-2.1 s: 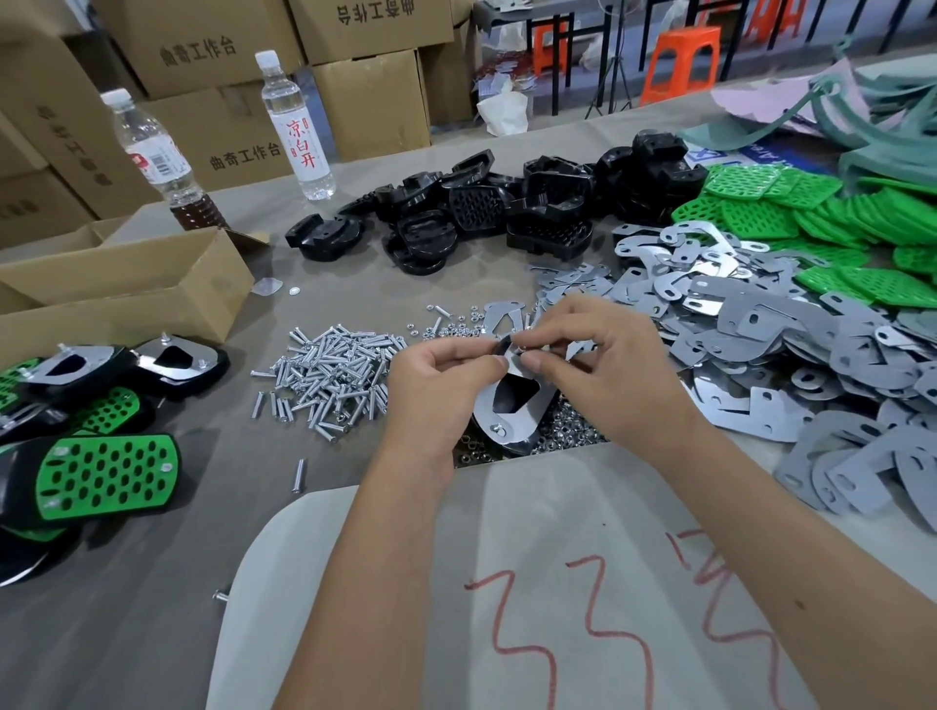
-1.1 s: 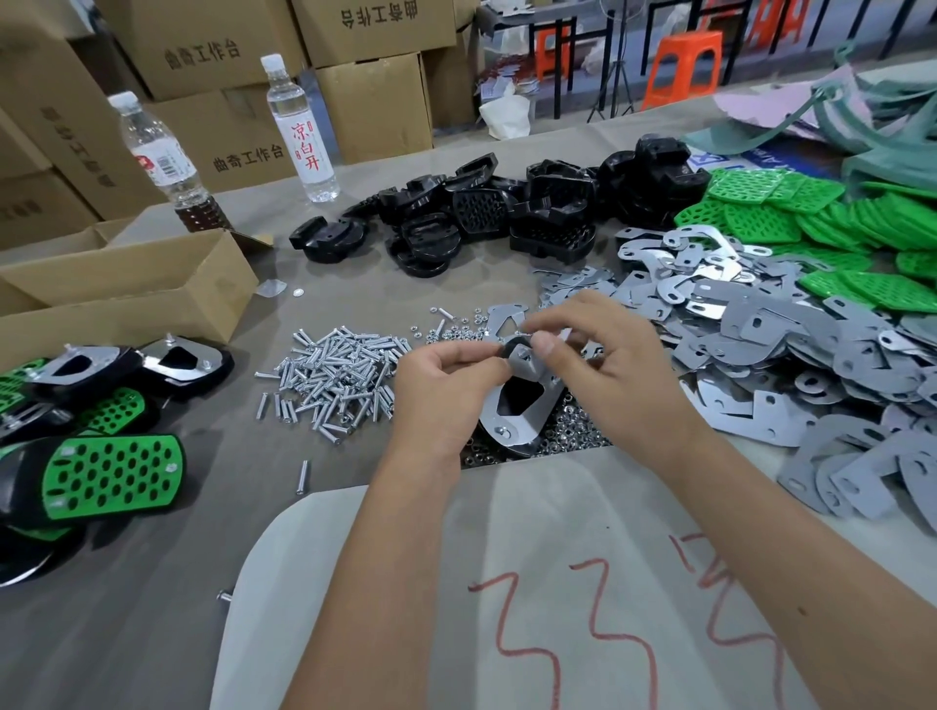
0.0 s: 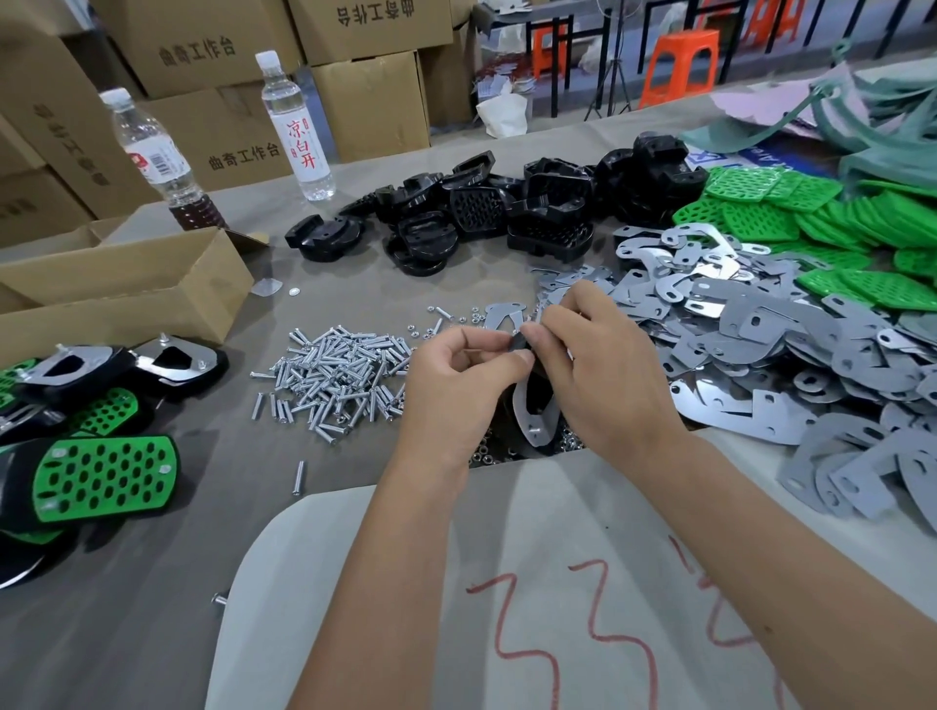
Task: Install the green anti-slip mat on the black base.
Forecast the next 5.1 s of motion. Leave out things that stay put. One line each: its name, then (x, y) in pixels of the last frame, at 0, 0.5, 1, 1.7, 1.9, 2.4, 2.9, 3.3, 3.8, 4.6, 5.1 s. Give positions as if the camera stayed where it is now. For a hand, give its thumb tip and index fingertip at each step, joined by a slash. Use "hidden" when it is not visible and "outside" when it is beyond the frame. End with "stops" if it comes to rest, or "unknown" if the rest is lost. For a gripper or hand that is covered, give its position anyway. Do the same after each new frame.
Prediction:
black base with metal bracket: (530, 398) (525, 398) (521, 395) (532, 382) (538, 375) (485, 335) (457, 322) (471, 331) (476, 338) (486, 346) (484, 344)
left hand: (532, 359)/(513, 343) (523, 365)/(508, 350) (515, 365)/(502, 355) (539, 353)/(520, 329) (535, 353)/(523, 323) (465, 323)/(434, 300) (447, 333)/(448, 326) (498, 352)/(465, 326) (510, 354)/(486, 336) (507, 354)/(496, 345) (504, 357)/(498, 344)
right hand: (531, 319)/(551, 352) (529, 325)/(542, 347) (525, 340)/(536, 353) (554, 306)/(566, 345) (557, 300)/(572, 340) (518, 350)/(549, 374) (520, 376)/(539, 385) (530, 339)/(533, 334) (512, 369)/(513, 364) (524, 359)/(516, 358) (515, 377)/(510, 361)

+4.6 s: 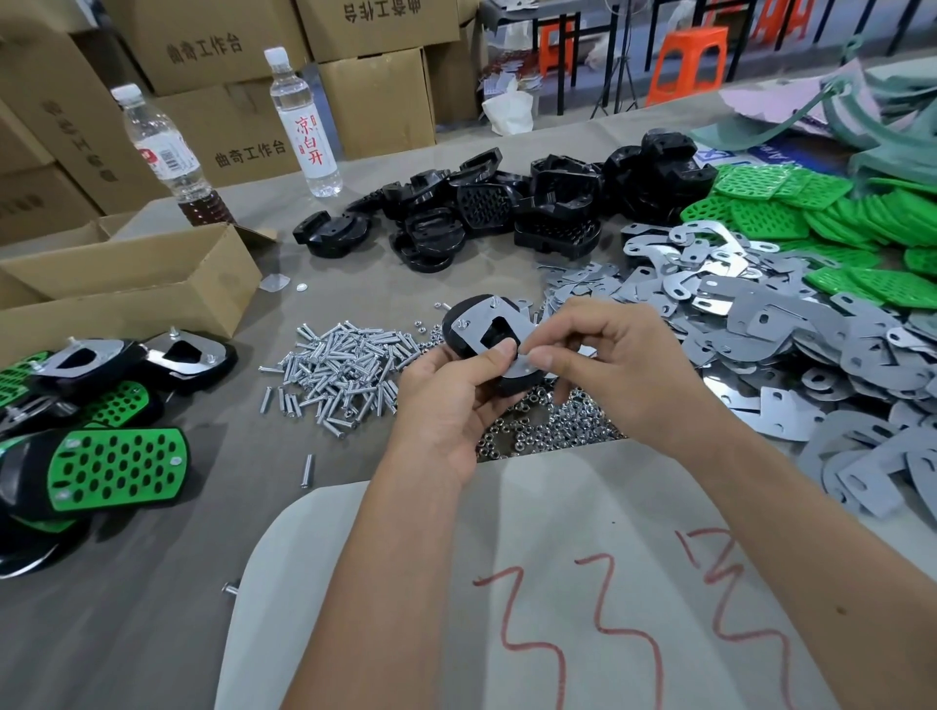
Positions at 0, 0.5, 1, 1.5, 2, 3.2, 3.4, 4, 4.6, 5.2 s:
black base with metal bracket: (493, 341) (492, 340) (492, 340) (492, 337) (485, 336) (482, 332) (475, 332) stops
left hand: (514, 350)/(503, 341) (511, 352)/(505, 340) (510, 351)/(503, 339) (508, 357)/(504, 339) (503, 355)/(495, 338) (502, 352)/(488, 338) (500, 351)/(489, 336) (487, 346)/(475, 335) (511, 349)/(491, 338) (495, 343)/(482, 341)
right hand: (531, 355)/(523, 353) (523, 372)/(518, 356) (530, 362)/(516, 349) (519, 363)/(539, 364) (524, 364)/(518, 352) (528, 347)/(555, 371) (530, 344)/(516, 331) (554, 308)/(596, 380) (527, 363)/(497, 333) (545, 381)/(495, 335)

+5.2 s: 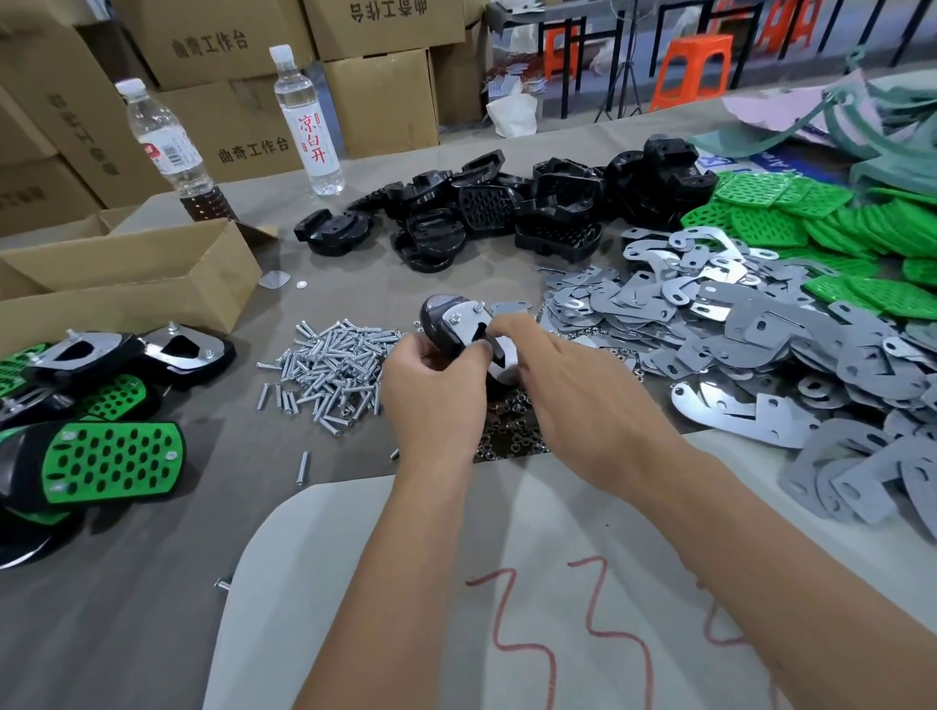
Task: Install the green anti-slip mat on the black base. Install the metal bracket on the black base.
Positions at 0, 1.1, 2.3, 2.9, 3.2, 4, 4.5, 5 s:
black base with metal bracket: (468, 334) (484, 331) (524, 310) (183, 306) (106, 386) (125, 392) stops
black plastic base: (567, 187) (567, 187) (567, 187) (567, 187) (567, 187) (562, 197) (551, 261) (733, 300)
green perforated anti-slip mat: (896, 297) (896, 297) (896, 297) hidden hidden hidden hidden outside
left hand: (493, 345)/(480, 342) (507, 338)/(488, 331) (552, 336)/(531, 311) (186, 316)/(202, 331) (159, 371)/(126, 354) (499, 288)/(500, 280) (556, 240)/(521, 231) (798, 258)/(700, 276)
right hand: (542, 384)/(493, 337) (545, 355)/(523, 313) (574, 294)/(571, 284) (238, 324)/(235, 325) (204, 356)/(218, 360) (551, 235)/(566, 206) (557, 210)/(588, 265) (842, 298)/(905, 283)

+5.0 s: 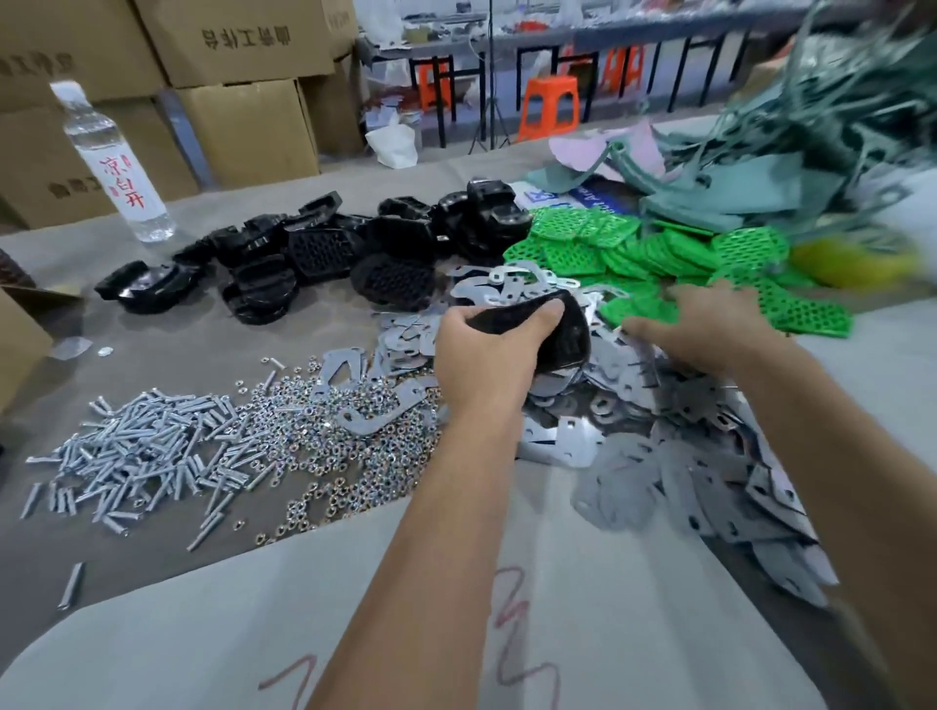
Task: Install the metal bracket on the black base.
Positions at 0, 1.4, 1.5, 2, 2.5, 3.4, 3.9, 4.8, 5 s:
black plastic base: (534, 331) (331, 410) (328, 411) (323, 408) (327, 406) (331, 397) (335, 411) stops
green perforated anti-slip mat: (717, 303) (340, 398) (329, 400) (312, 402) (306, 401) (353, 367) (314, 383) hidden hidden
left hand: (564, 295)/(500, 313) (301, 407)/(313, 392) (297, 409)/(309, 386) (288, 414)/(306, 389) (289, 412)/(302, 384) (283, 419)/(294, 388) (345, 402)/(318, 391) (334, 414)/(348, 379) (337, 422)/(345, 382)
right hand: (625, 319)/(673, 301) (379, 386)/(373, 353) (372, 390)/(363, 353) (359, 393)/(354, 324) (362, 383)/(353, 344) (398, 359)/(392, 342) (341, 368)/(341, 395) (340, 357)/(352, 373) (346, 360)/(353, 381)

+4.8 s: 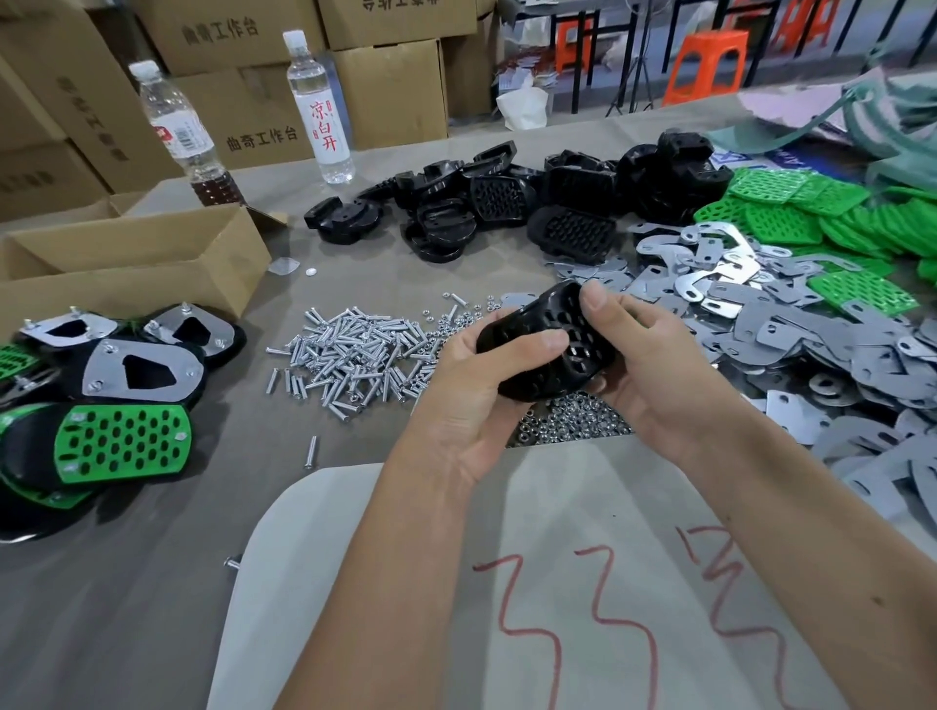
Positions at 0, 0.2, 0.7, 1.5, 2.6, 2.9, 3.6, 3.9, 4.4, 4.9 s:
black plastic base: (545, 344) (545, 347) (525, 350) (528, 356) (536, 341) (535, 341) (527, 336) (539, 335) (550, 337) (539, 324)
green perforated anti-slip mat: hidden hidden (576, 295) (554, 306) (547, 335) (548, 338) (542, 331) (554, 332) (564, 334) (555, 326)
left hand: (561, 341)/(562, 313) (573, 347)/(563, 314) (552, 333)/(541, 323) (577, 336)/(534, 340) (502, 317)/(521, 322) (527, 332)/(523, 325) (524, 325)/(502, 318) (529, 330)/(515, 324) (544, 328)/(531, 321) (525, 303)/(519, 311)
right hand: (582, 284)/(562, 309) (582, 289)/(551, 320) (592, 292)/(593, 303) (574, 301)/(556, 306) (541, 340)/(543, 304) (538, 349)/(549, 301) (537, 339)/(576, 304) (558, 309)/(562, 306) (576, 310)/(562, 306) (573, 325)/(563, 305)

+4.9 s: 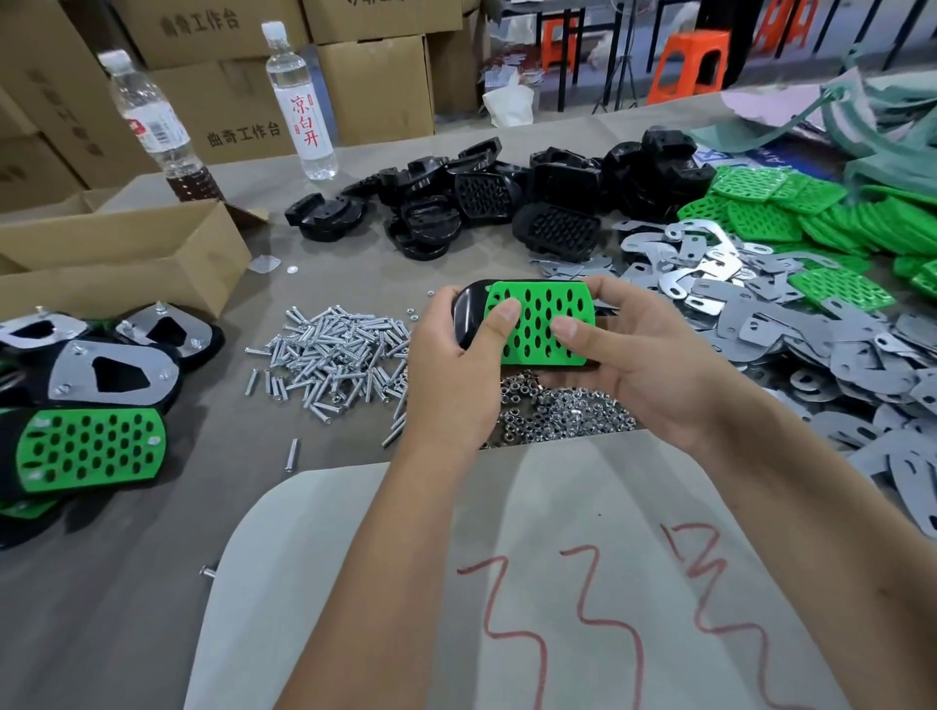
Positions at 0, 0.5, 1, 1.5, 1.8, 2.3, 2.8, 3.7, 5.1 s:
black plastic base: (523, 322) (512, 314) (517, 309) (532, 333) (532, 334) (525, 340) (512, 343) (514, 341) (513, 369)
green perforated anti-slip mat: (539, 324) (529, 311) (531, 306) (548, 331) (550, 331) (541, 339) (527, 343) (527, 338) (523, 357)
left hand: (509, 300)/(503, 309) (492, 297)/(490, 302) (531, 328)/(508, 299) (528, 334)/(518, 317) (516, 316)/(529, 316) (500, 296)/(509, 322) (484, 283)/(499, 326) (488, 306)/(502, 317) (515, 275)/(492, 351)
right hand: (556, 322)/(547, 302) (555, 319)/(533, 308) (565, 329)/(544, 307) (573, 294)/(549, 313) (572, 298)/(545, 306) (553, 305)/(538, 313) (547, 323)/(525, 313) (563, 305)/(527, 307) (553, 313)/(523, 333)

